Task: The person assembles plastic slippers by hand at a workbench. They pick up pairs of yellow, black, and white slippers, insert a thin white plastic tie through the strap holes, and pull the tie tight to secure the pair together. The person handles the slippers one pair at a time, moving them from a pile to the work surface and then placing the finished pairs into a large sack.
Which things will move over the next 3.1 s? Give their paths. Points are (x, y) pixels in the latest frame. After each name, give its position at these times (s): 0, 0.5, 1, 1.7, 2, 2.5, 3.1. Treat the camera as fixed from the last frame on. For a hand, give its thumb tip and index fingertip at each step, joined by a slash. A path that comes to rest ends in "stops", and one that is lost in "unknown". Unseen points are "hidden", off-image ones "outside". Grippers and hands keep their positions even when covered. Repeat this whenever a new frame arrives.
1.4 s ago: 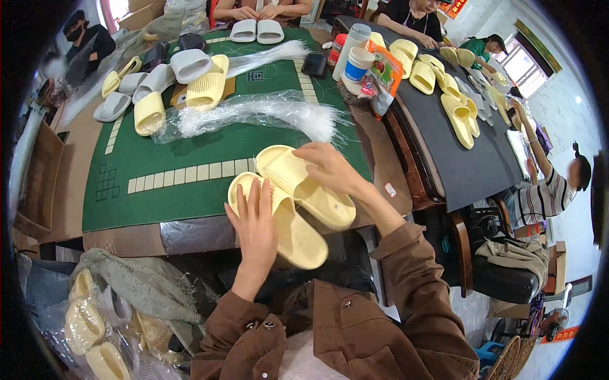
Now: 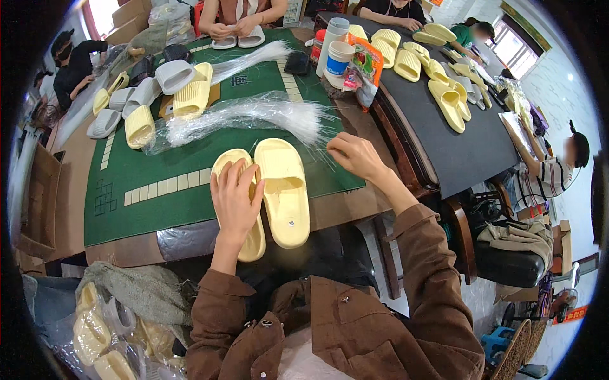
yellow plastic slipper: (240, 204) (247, 205) (241, 205) (262, 199) (262, 199) (262, 199) (266, 204)
thin white plastic tie: hidden hidden (343, 149) (425, 131) (500, 148) hidden hidden
left hand: (261, 183)/(254, 167) (267, 185)/(260, 169) (257, 185)/(250, 164) (246, 130)/(245, 116) (247, 134)/(247, 118) (253, 125)/(255, 119) (279, 147)/(280, 141)
right hand: (333, 153)/(334, 148) (338, 170)/(330, 157) (359, 157)/(358, 154) (415, 144)/(415, 145) (489, 145)/(484, 146) (421, 150)/(416, 153) (285, 145)/(286, 140)

